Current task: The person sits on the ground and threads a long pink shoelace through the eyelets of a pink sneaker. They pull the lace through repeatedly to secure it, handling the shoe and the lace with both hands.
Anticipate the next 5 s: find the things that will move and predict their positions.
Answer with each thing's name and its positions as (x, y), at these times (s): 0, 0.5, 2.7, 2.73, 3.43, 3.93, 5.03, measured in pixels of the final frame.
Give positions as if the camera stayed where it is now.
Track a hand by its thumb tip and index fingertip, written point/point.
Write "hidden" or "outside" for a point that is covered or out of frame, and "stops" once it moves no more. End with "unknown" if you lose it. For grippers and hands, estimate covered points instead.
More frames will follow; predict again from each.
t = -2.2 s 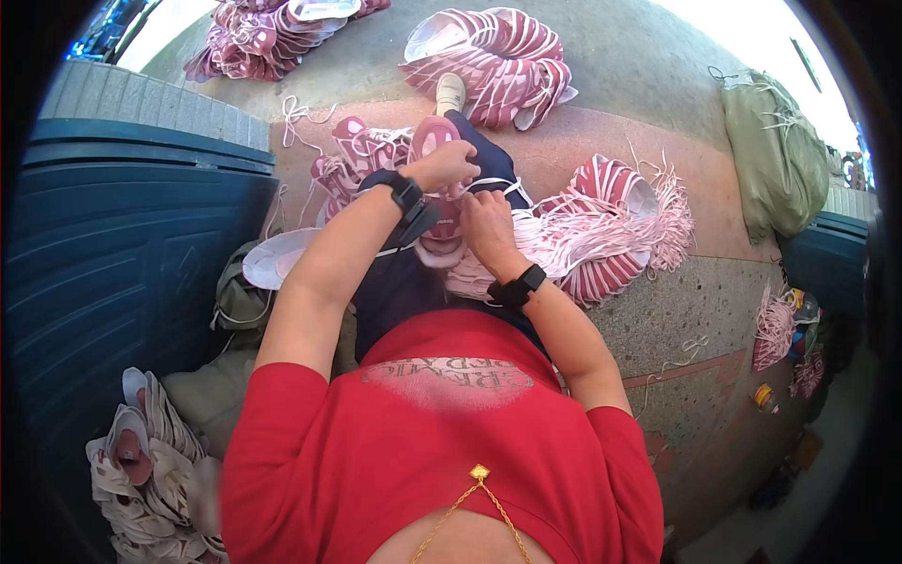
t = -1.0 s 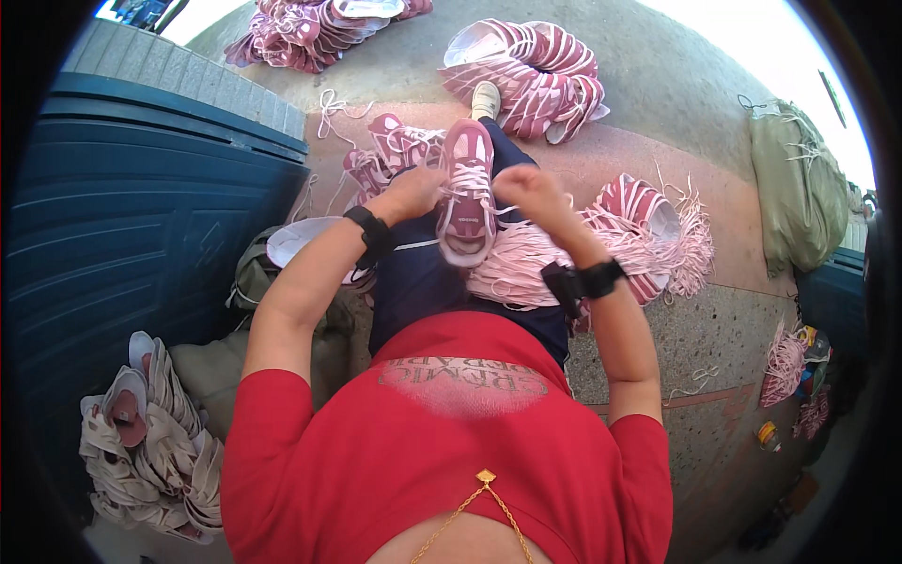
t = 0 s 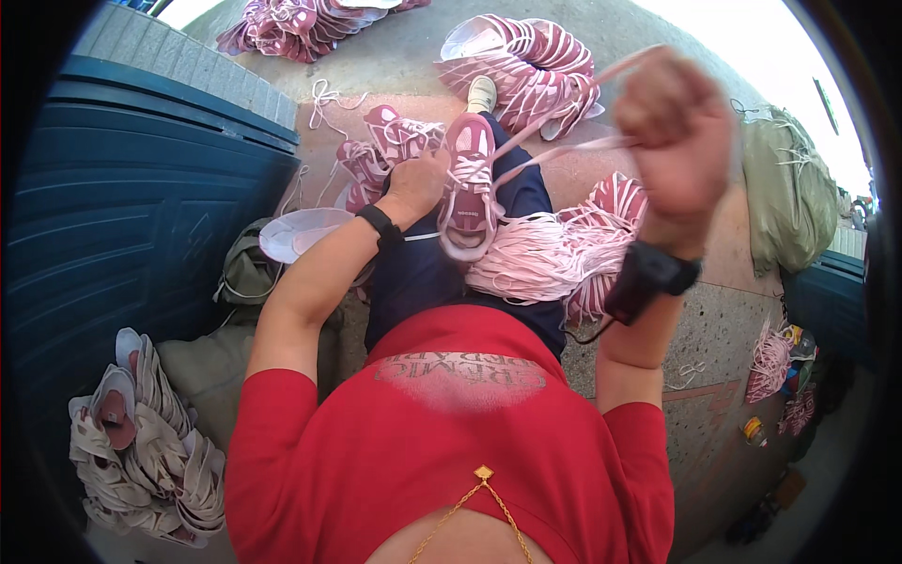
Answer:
long pink shoelace: (486, 166) (484, 171) (491, 177) (492, 178) (523, 163) (470, 164) (482, 163)
left hand: (439, 172)/(435, 165) (366, 41)/(381, 46) (478, 184)/(470, 176) (479, 183)/(472, 175) (494, 161)/(493, 152) (440, 160)/(454, 143) (378, 46)/(385, 52)
right hand: (683, 61)/(701, 104) (747, 107)/(745, 108) (506, 195)/(504, 190) (504, 196)/(502, 191) (654, 91)/(640, 83) (462, 195)/(465, 194) (673, 106)/(664, 112)

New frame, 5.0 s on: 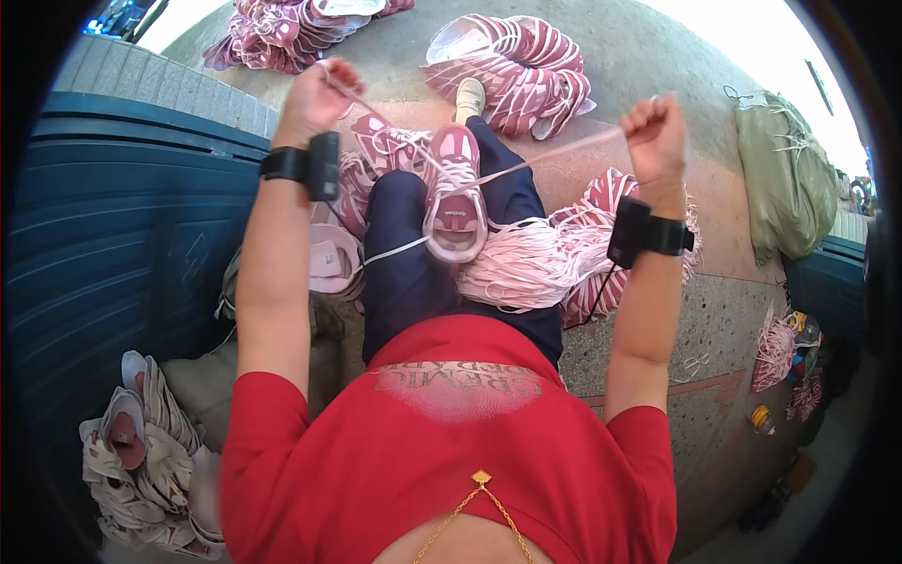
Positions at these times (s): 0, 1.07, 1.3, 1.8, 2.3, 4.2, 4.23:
pink sneaker upper: (455, 193) (451, 193) (451, 193) (453, 190) (452, 191) (428, 242) (428, 242)
left hand: (343, 68)/(350, 73) (420, 201)/(414, 204) (430, 200)/(424, 199) (420, 204)/(416, 200) (439, 197)/(438, 195) (311, 210)/(312, 196) (325, 225)/(327, 215)
right hand: (651, 98)/(641, 106) (478, 207)/(476, 204) (476, 206)/(478, 205) (491, 205)/(499, 209) (479, 202)/(474, 198) (379, 222)/(389, 225) (381, 219)/(388, 222)

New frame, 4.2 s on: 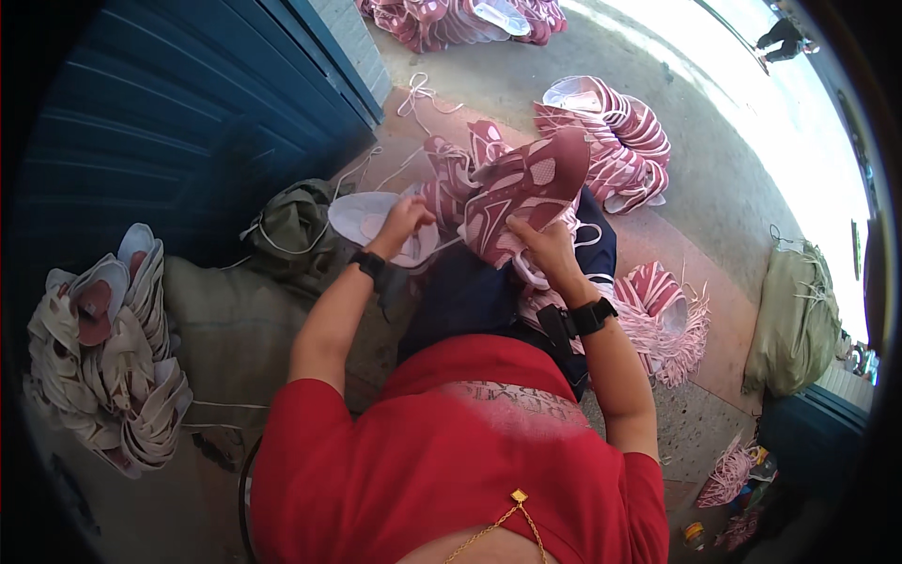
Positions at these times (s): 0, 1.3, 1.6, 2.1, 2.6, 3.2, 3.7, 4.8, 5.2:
pink sneaker upper: (524, 190) (557, 230) (553, 217) (562, 217) (560, 212) (560, 212) (557, 217) (543, 220) (539, 220)
long pink shoelace: hidden (622, 281) (606, 284) (577, 249) (529, 219) (593, 200) (614, 208) (589, 221) (583, 220)
stack of pink shoe uppers with white lining: (381, 226) (381, 226) (381, 226) (381, 226) (392, 239) (426, 168) (439, 174) stops
left hand: (433, 198)/(435, 190) (527, 288)/(532, 283) (531, 283)/(538, 276) (431, 205)/(432, 184) (375, 232)/(369, 231) (400, 137)/(385, 128) (528, 255)/(533, 250) (546, 193)/(551, 189) (550, 181)/(542, 181)
right hand: (512, 220)/(511, 226) (659, 263)/(653, 261) (558, 255)/(575, 242) (568, 249)/(563, 257) (507, 235)/(509, 243) (594, 169)/(588, 172) (615, 212)/(609, 208) (589, 225)/(579, 236) (588, 222)/(578, 225)

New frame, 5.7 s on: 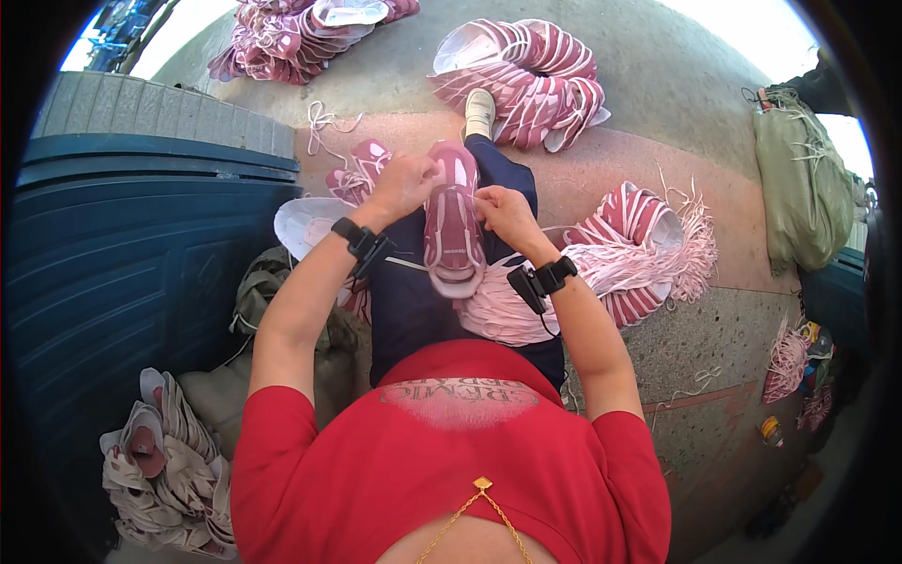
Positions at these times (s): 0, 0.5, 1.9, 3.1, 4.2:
long pink shoelace: (476, 197) (457, 188) (487, 199) (438, 413) (480, 176)
left hand: (433, 175)/(435, 171) (442, 198)/(441, 187) (437, 193)/(447, 172) (56, 290)/(56, 278) (459, 187)/(462, 193)
right hand: (474, 200)/(475, 205) (465, 189)/(472, 195) (456, 190)/(453, 183) unknown

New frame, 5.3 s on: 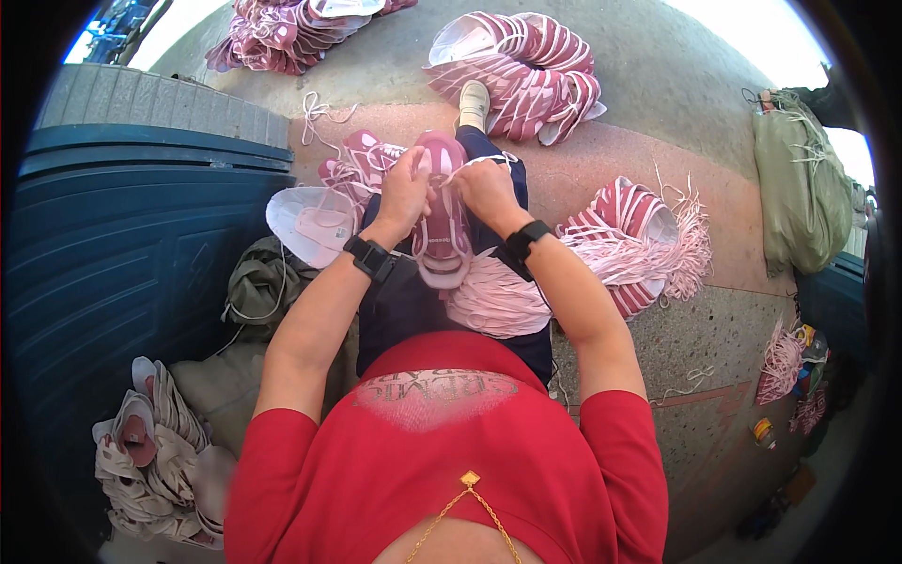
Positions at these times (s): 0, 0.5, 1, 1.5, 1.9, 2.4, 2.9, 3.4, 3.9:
long pink shoelace: (468, 166) (468, 169) (444, 184) (423, 178) (430, 173) (432, 180) (443, 174) (453, 191) (433, 184)
left hand: (426, 171)/(431, 166) (451, 194)/(443, 193) (388, 212)/(396, 206) (407, 185)/(408, 189) (418, 179)/(412, 183) (429, 202)/(417, 192) (418, 198)/(423, 190) (489, 248)/(495, 245) (426, 200)/(428, 191)
right hand: (452, 184)/(459, 181) (461, 196)/(460, 193) (413, 281)/(411, 278) (430, 175)/(445, 175) (431, 172)/(445, 176) (438, 195)/(443, 198) (431, 196)/(433, 197) (480, 178)/(471, 190) (433, 187)/(421, 185)

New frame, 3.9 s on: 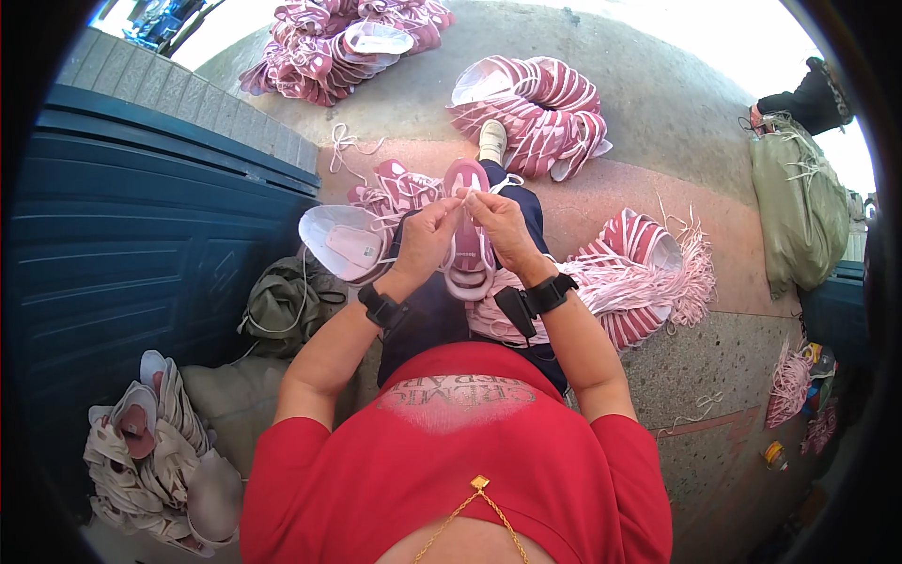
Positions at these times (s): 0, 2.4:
long pink shoelace: (467, 197) (565, 223)

